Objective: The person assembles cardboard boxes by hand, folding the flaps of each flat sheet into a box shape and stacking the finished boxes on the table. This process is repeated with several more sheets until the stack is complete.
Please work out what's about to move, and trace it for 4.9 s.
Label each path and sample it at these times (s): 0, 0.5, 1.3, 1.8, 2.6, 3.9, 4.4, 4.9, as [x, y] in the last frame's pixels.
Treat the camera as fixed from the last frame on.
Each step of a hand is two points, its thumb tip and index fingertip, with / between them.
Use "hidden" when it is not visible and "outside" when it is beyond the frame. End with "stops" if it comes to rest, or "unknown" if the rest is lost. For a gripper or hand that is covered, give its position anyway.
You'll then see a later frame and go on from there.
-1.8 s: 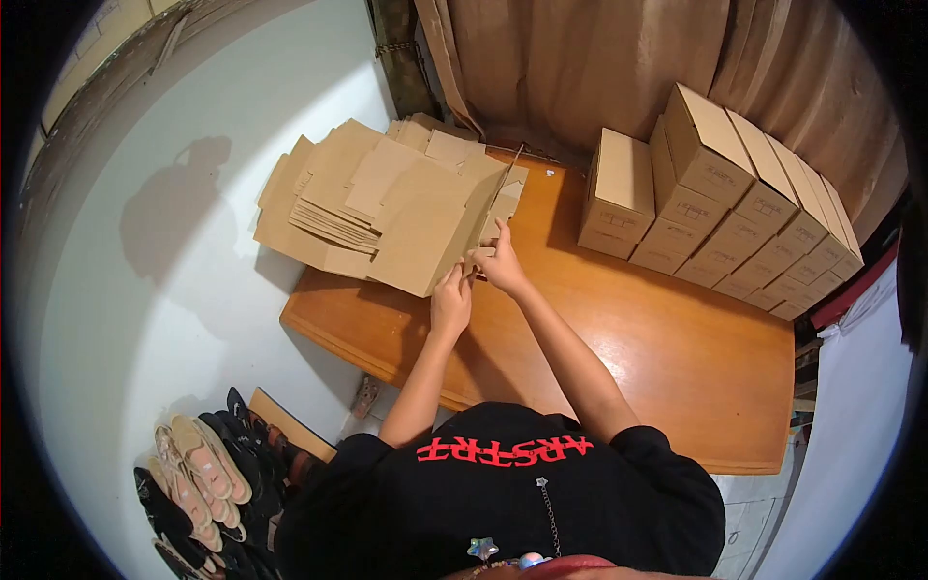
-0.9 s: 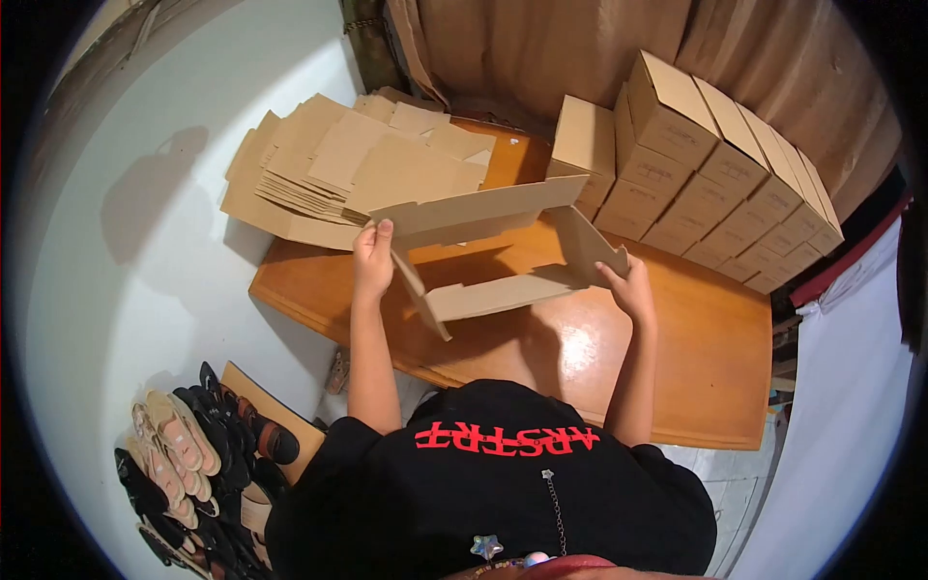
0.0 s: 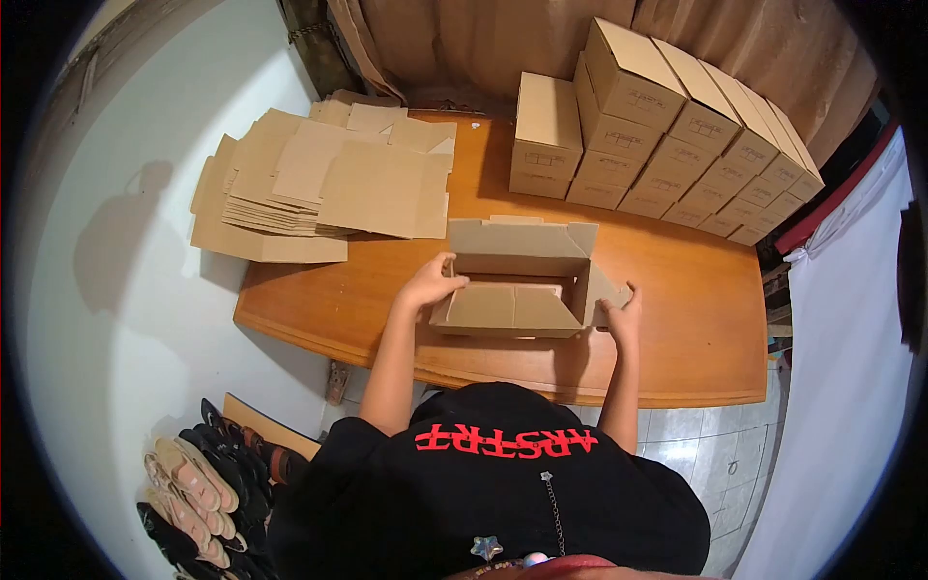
brown cardboard box: [519, 283] [519, 282] [528, 277] [527, 273] [532, 274] [528, 270] [529, 264] [527, 263]
left hand: [465, 281]/[451, 258] [428, 279]/[429, 271] [477, 303]/[451, 252] [477, 295]/[462, 242] [504, 311]/[476, 252] [506, 287]/[500, 272] [498, 319]/[506, 280] [499, 272]/[467, 236]
right hand: [603, 301]/[625, 285] [597, 306]/[615, 297] [595, 283]/[606, 253] [586, 297]/[597, 272] [603, 280]/[603, 274] [559, 281]/[593, 245] [593, 259]/[592, 247] [570, 275]/[591, 248]

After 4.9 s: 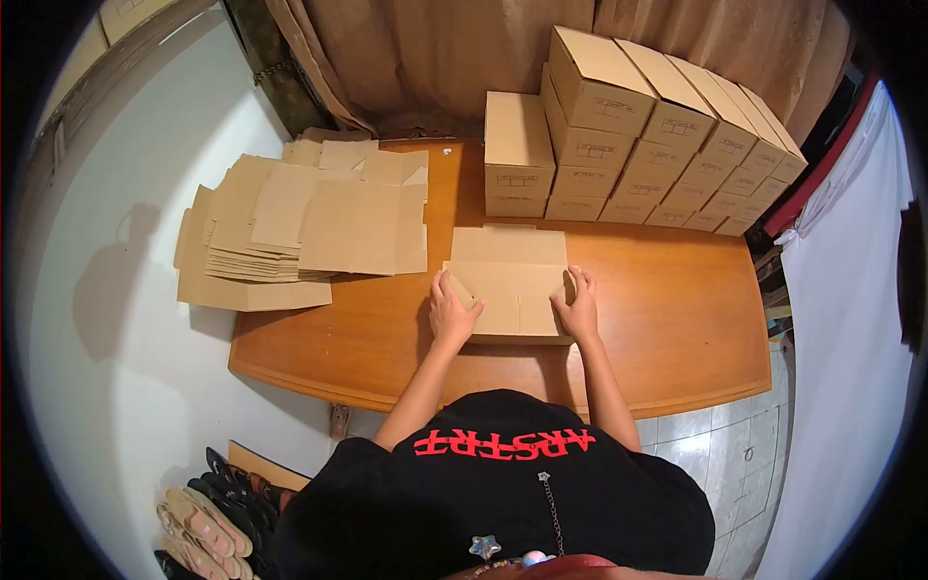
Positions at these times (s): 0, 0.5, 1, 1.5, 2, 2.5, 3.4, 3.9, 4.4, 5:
brown cardboard box: [509, 290] [512, 292] [473, 266] [466, 259] [489, 272] [497, 269] [501, 270] [503, 270] [484, 278] [448, 192]
left hand: [481, 303]/[446, 270] [464, 303]/[442, 301] [422, 294]/[388, 254] [511, 324]/[523, 295] [436, 300]/[408, 285] [445, 296]/[428, 283] [460, 299]/[429, 277] [469, 295]/[434, 278] [482, 309]/[447, 301] [478, 275]/[435, 238]
right hand: [555, 297]/[573, 267] [557, 293]/[589, 275] [550, 276]/[565, 260] [549, 276]/[546, 265] [575, 277]/[579, 267] [524, 304]/[542, 272] [535, 303]/[535, 282] [528, 313]/[535, 290] [535, 301]/[556, 277] [504, 253]/[527, 211]

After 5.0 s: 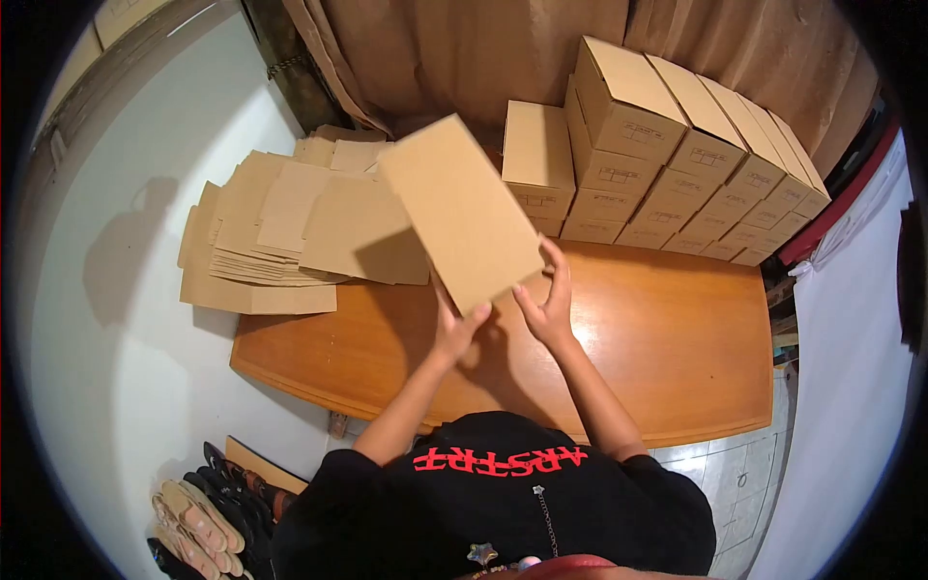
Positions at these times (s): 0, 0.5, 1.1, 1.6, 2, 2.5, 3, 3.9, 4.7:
brown cardboard box: [461, 215] [537, 127] [546, 129] stops
brown cardboard box: [358, 229] [358, 229] [358, 229] [358, 229] [372, 224] [376, 222] [400, 279] [507, 357] [508, 346]
left hand: [487, 305]/[444, 261] [518, 176]/[490, 129] [527, 177]/[501, 141] [495, 222]/[460, 191] [429, 274]/[405, 261] [372, 261]/[372, 265] [301, 319]/[301, 311] [439, 299]/[439, 289] [404, 335]/[403, 320]
right hand: [515, 286]/[543, 244] [546, 194]/[579, 160] [549, 220]/[573, 211] [538, 240]/[557, 225] [510, 292]/[514, 279] [521, 306]/[524, 294] [518, 293]/[544, 267] [587, 391]/[589, 388] [589, 374]/[597, 369]

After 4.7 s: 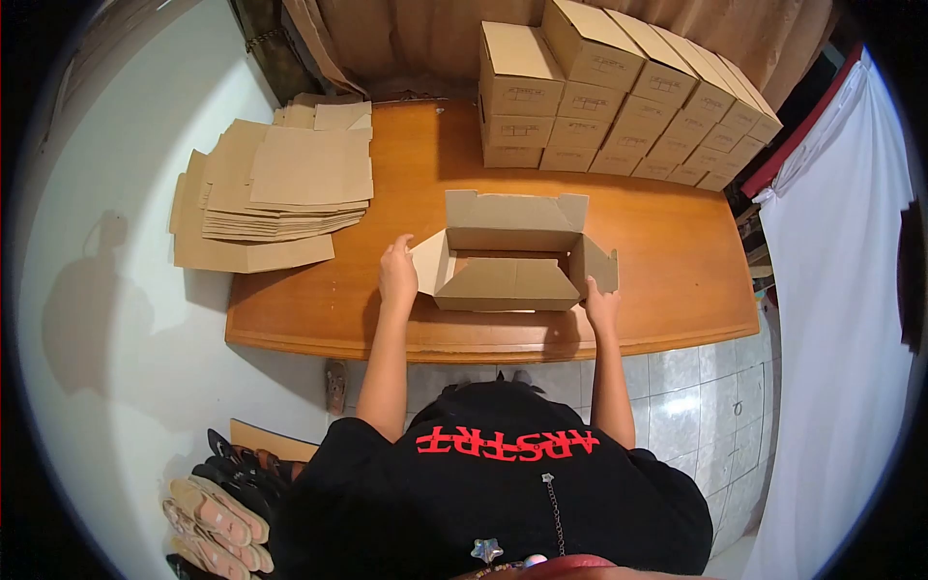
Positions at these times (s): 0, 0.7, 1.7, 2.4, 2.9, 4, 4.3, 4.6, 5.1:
brown cardboard box: [512, 255] [526, 247] [523, 263] [532, 259] [529, 263] [529, 263] [527, 264] [528, 264] [524, 255]
left hand: [415, 254]/[411, 241] [481, 294]/[422, 256] [484, 301]/[430, 245] [504, 306]/[467, 257] [513, 314]/[480, 257] [499, 282]/[479, 255] [512, 298]/[487, 270] [510, 334]/[495, 281] [488, 266]/[463, 246]
right hand: [588, 278]/[594, 276] [592, 268]/[593, 267] [591, 217]/[578, 212] [604, 243]/[612, 235] [570, 255]/[582, 234] [547, 264]/[578, 226] [546, 264]/[578, 227] [546, 260]/[578, 225] [559, 252]/[575, 228]

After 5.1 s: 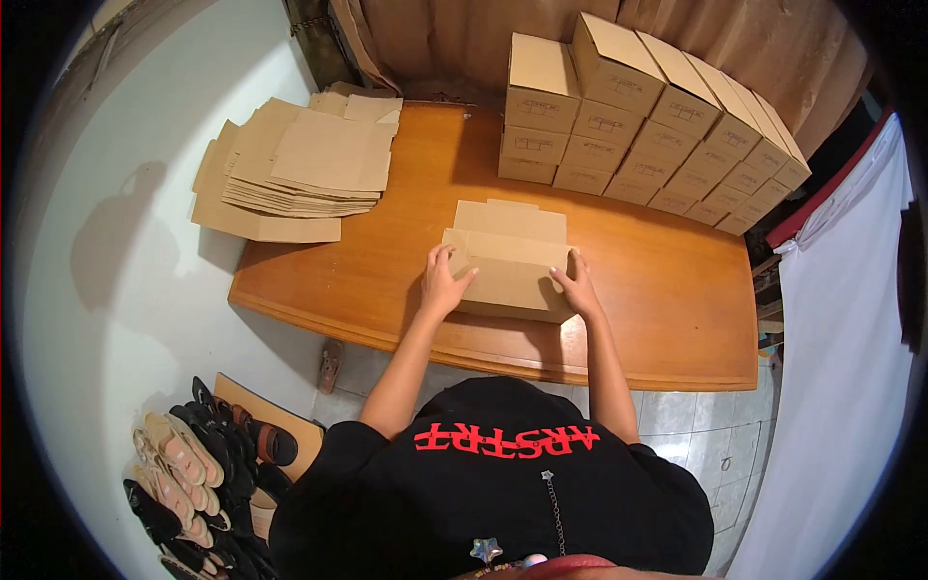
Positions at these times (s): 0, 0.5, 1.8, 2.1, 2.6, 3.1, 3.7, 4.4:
brown cardboard box: [506, 265] [508, 266] [472, 235] [491, 245] [497, 256] [499, 257] [503, 254] [506, 261]
left hand: [475, 272]/[455, 249] [474, 275]/[446, 245] [513, 305]/[536, 289] [505, 308]/[498, 275] [448, 286]/[430, 261] [466, 285]/[419, 250] [470, 274]/[427, 251] [476, 268]/[438, 259]
right hand: [551, 270]/[574, 249] [545, 282]/[573, 254] [547, 242]/[559, 247] [548, 258]/[563, 253] [560, 245]/[576, 223] [530, 294]/[543, 277] [532, 292]/[543, 277] [535, 315]/[543, 297]

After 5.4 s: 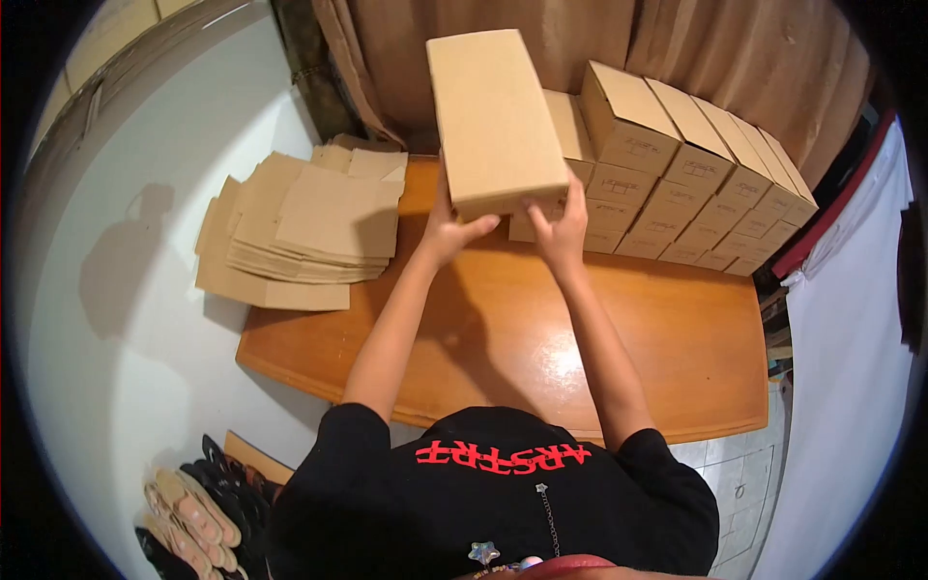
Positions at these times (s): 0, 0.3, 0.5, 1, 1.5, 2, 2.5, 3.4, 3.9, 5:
brown cardboard box: [497, 125] [553, 112] [564, 108] stops
brown cardboard box: [341, 210] [341, 210] [341, 210] [341, 210] [341, 210] [337, 209] [359, 209] [527, 310] [539, 336] [536, 336]
left hand: [494, 219]/[453, 158] [528, 151]/[506, 104] [534, 148]/[518, 106] [501, 191]/[485, 164] [397, 264]/[378, 244] [377, 236]/[370, 227] [313, 235]/[319, 227] [436, 259]/[456, 263] [501, 333]/[473, 296] [494, 380]/[458, 312]
right hand: [528, 201]/[561, 164] [571, 146]/[601, 124] [584, 154]/[609, 127] [556, 165]/[571, 133] [428, 274]/[429, 253] [425, 287]/[426, 269] [457, 268]/[467, 246] [616, 333]/[618, 327] [620, 358]/[635, 344] [602, 339]/[616, 302]

